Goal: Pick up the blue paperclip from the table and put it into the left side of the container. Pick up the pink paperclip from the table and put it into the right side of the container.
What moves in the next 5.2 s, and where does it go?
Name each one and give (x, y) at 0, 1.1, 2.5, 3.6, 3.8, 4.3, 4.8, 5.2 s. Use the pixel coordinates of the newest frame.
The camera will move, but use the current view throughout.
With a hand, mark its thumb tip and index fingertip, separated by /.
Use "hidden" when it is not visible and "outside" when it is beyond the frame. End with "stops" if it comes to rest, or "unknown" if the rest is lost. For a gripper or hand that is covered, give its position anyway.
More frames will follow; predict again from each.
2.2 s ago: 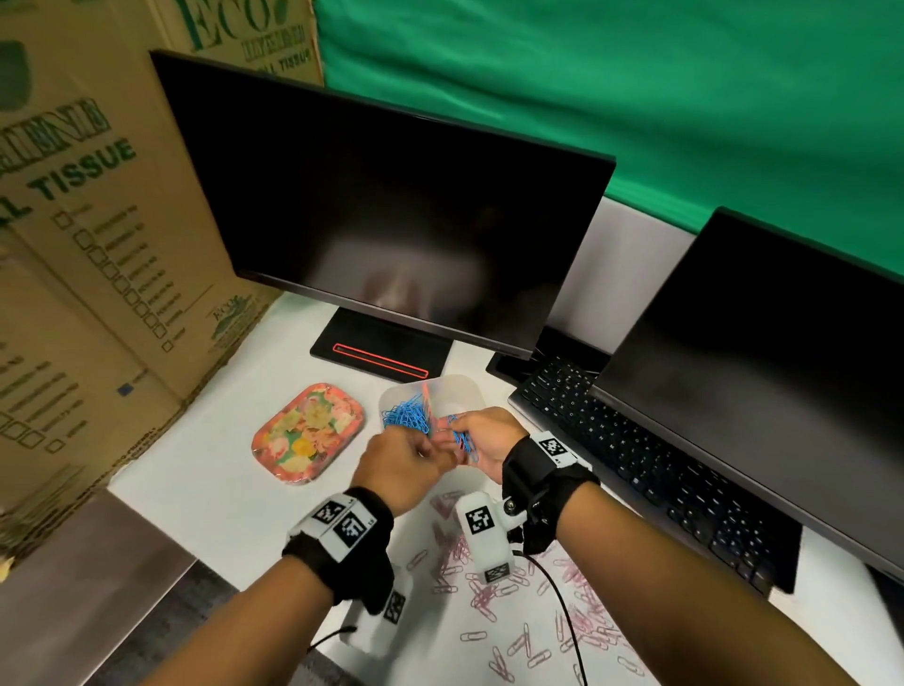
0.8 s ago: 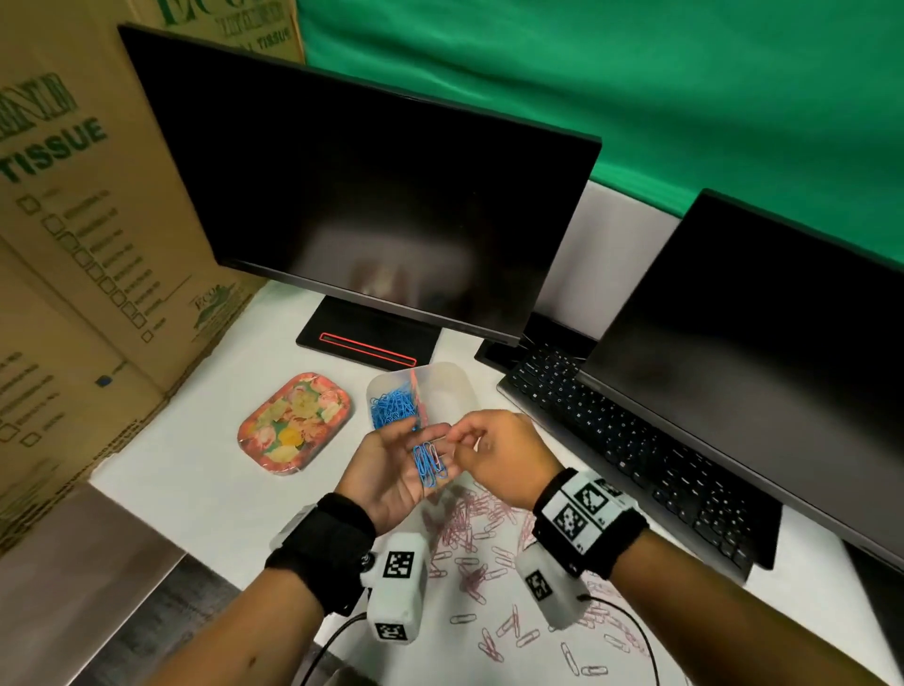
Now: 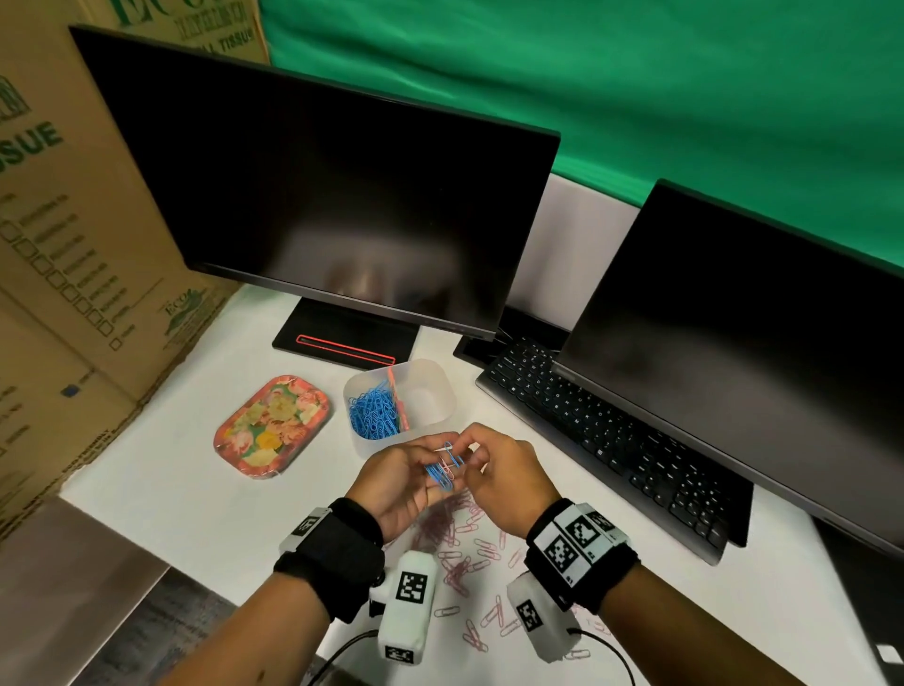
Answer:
bunch of blue paperclips: (441, 472) (382, 480) hidden hidden hidden hidden hidden hidden
pile of pink paperclips: (463, 552) (463, 552) (529, 530) (514, 547) (518, 572) (515, 570) (519, 558) (514, 559)
left hand: (438, 462)/(460, 444) (396, 446)/(410, 449) (508, 532)/(497, 470) (484, 556)/(489, 497) (493, 585)/(510, 530) (445, 569)/(454, 527) (493, 567)/(494, 534) (476, 538)/(489, 531)
right hand: (472, 469)/(453, 461) (452, 524)/(460, 515) (517, 557)/(536, 515) (531, 539)/(536, 487) (531, 577)/(525, 523) (572, 615)/(577, 568) (535, 568)/(529, 531) (552, 562)/(540, 546)

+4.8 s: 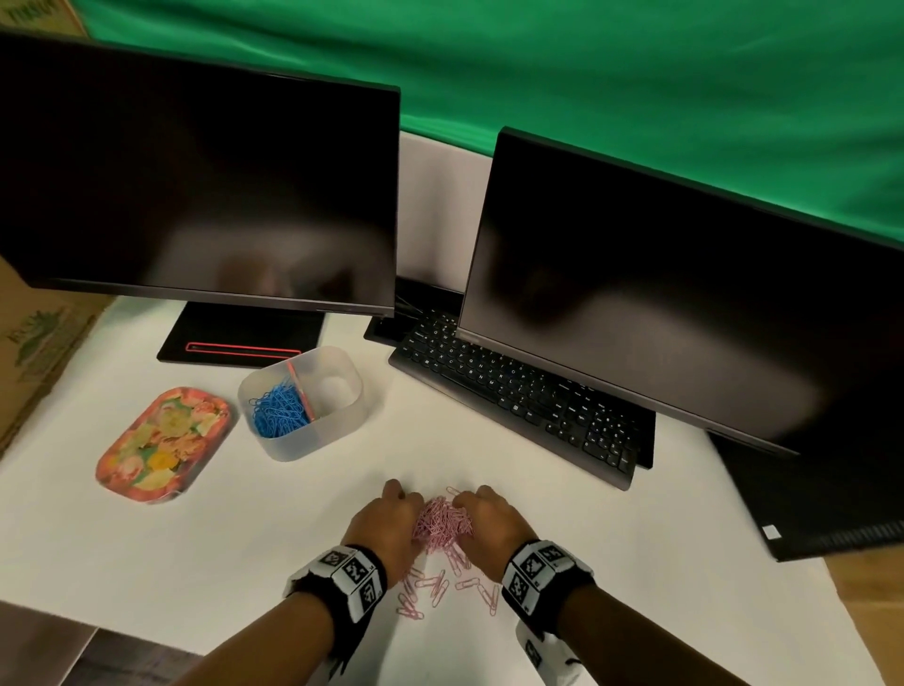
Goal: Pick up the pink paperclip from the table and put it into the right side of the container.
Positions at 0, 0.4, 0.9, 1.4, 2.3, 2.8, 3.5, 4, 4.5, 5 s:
pile of pink paperclips: (442, 523) (439, 525) (436, 527) (436, 527) (436, 527) (449, 550) (440, 537) (434, 542) stops
left hand: (420, 537)/(420, 506) (401, 513)/(414, 504) (372, 417)/(367, 410) (347, 388)/(331, 365) (363, 587)/(357, 537) (421, 595)/(417, 496) (405, 536)/(418, 530) (394, 473)/(397, 471) (353, 395)/(344, 373) (342, 427)/(367, 414)
right hand: (461, 529)/(455, 495) (478, 519)/(467, 507) (476, 524)/(467, 518) (413, 436)/(411, 426) (427, 470)/(412, 430) (473, 563)/(456, 491) (460, 531)/(446, 505) (470, 524)/(451, 511) (477, 526)/(461, 523) (384, 393)/(375, 385)

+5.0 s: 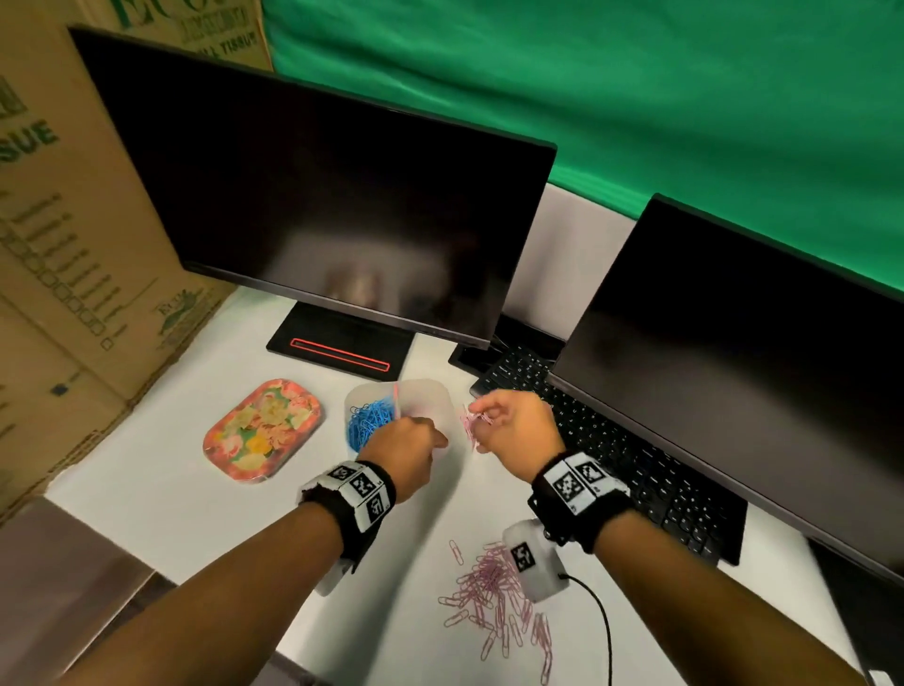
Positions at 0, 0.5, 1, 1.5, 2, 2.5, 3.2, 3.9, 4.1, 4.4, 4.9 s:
pile of pink paperclips: (494, 588) (494, 588) (489, 607) (506, 619) (510, 618) (502, 584) (493, 584) (493, 584) (493, 584) (482, 586) (498, 581)
left hand: (425, 450)/(449, 442) (411, 508)/(430, 497) (448, 618)/(485, 574) (473, 635)/(478, 538) (503, 645)/(502, 572) (489, 579)/(497, 582) (471, 463)/(475, 457) (393, 452)/(403, 454) (398, 502)/(411, 496) (444, 586)/(449, 545) (478, 592)/(484, 578)
right hand: (475, 427)/(470, 418) (455, 409)/(443, 398) (521, 630)/(497, 594) (541, 672)/(552, 608) (495, 647)/(503, 566) (509, 580)/(502, 579) (516, 547)/(525, 571) (432, 409)/(431, 417) (432, 419)/(434, 401) (489, 589)/(484, 593) (504, 610)/(500, 624)

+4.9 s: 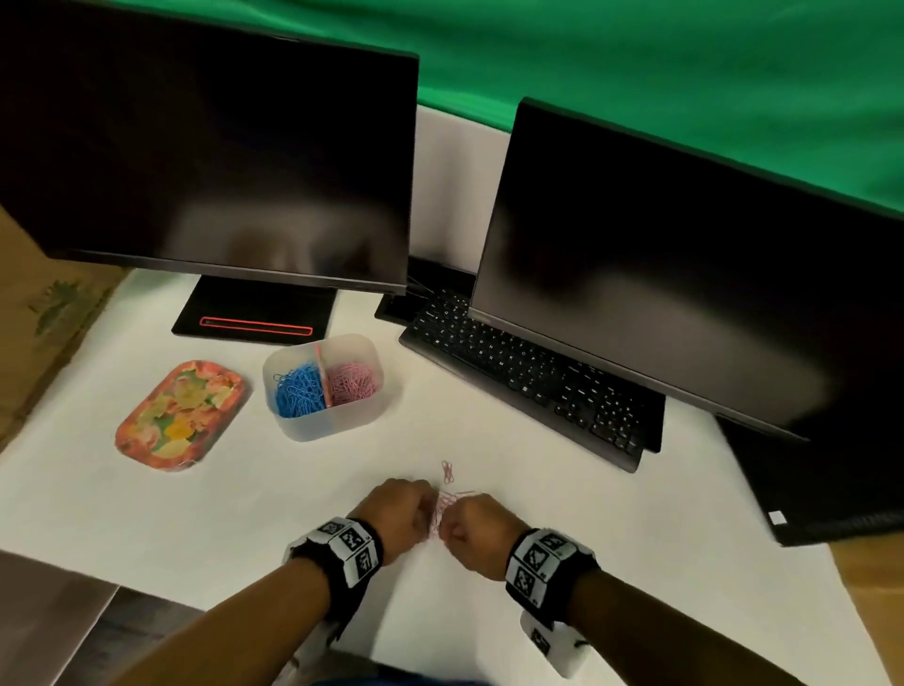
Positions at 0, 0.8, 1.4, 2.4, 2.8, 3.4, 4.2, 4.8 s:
pile of pink paperclips: (445, 509) (461, 521) (455, 511) (437, 496) (437, 496) (457, 512) (475, 527) (470, 524)
left hand: (427, 523)/(432, 510) (436, 536)/(443, 472) (443, 504)/(444, 510) (351, 367)/(352, 361) (305, 411)/(321, 415) (396, 501)/(405, 487) (448, 512)/(455, 491) (442, 526)/(452, 481)
right hand: (452, 533)/(451, 546) (496, 544)/(495, 481) (460, 502)/(452, 501) (407, 395)/(408, 395) (351, 362)/(357, 350) (469, 543)/(436, 518) (516, 536)/(512, 490) (460, 583)/(479, 481)

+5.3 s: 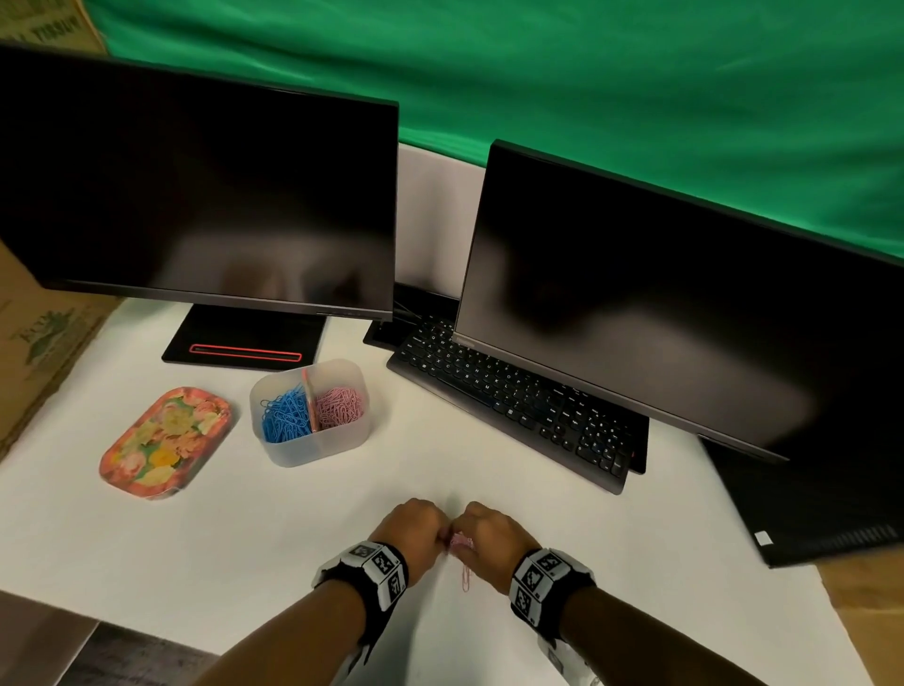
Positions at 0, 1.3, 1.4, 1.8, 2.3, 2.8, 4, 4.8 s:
pile of pink paperclips: (460, 542) (443, 550) (443, 550) (448, 543) (453, 554) (457, 549) hidden hidden
left hand: (439, 532)/(446, 539) (371, 524)/(382, 521) (373, 526)/(385, 523) (444, 562)/(440, 511) (441, 548)/(444, 549) (452, 553)/(446, 546) (443, 485)/(440, 478) (427, 487)/(434, 465)
right hand: (452, 540)/(450, 535) (339, 390)/(332, 388) (342, 392)/(335, 388) (479, 501)/(462, 478) (468, 521)/(464, 511) (459, 531)/(459, 528) (467, 566)/(464, 557) (469, 579)/(459, 557)

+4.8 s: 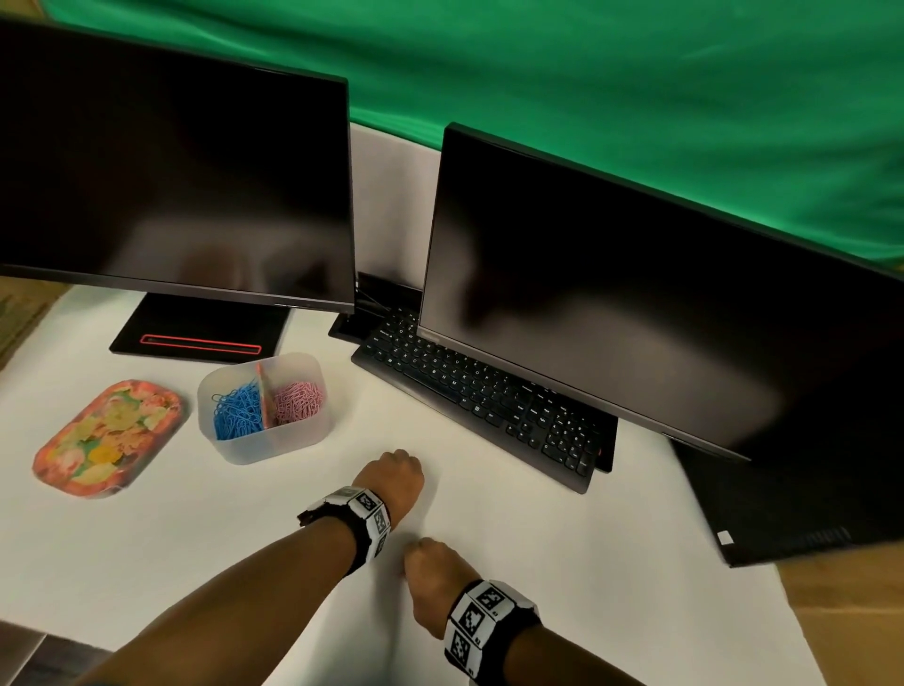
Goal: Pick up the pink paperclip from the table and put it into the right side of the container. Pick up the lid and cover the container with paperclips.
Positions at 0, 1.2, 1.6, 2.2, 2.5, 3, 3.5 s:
floral container lid: (109, 437) (119, 415) (131, 404) (270, 385) stops
left hand: (387, 485)/(397, 463) (171, 414)/(129, 389) (154, 443)/(91, 392) (249, 442)/(260, 349) (250, 444)/(262, 351) (268, 435)/(262, 349) (275, 429)/(263, 348)
right hand: (425, 581)/(418, 558) (299, 386)/(293, 385) (321, 373)/(331, 359) (294, 370)/(305, 369) (311, 384)/(312, 384) (314, 385)/(319, 379) (325, 383)/(324, 378)

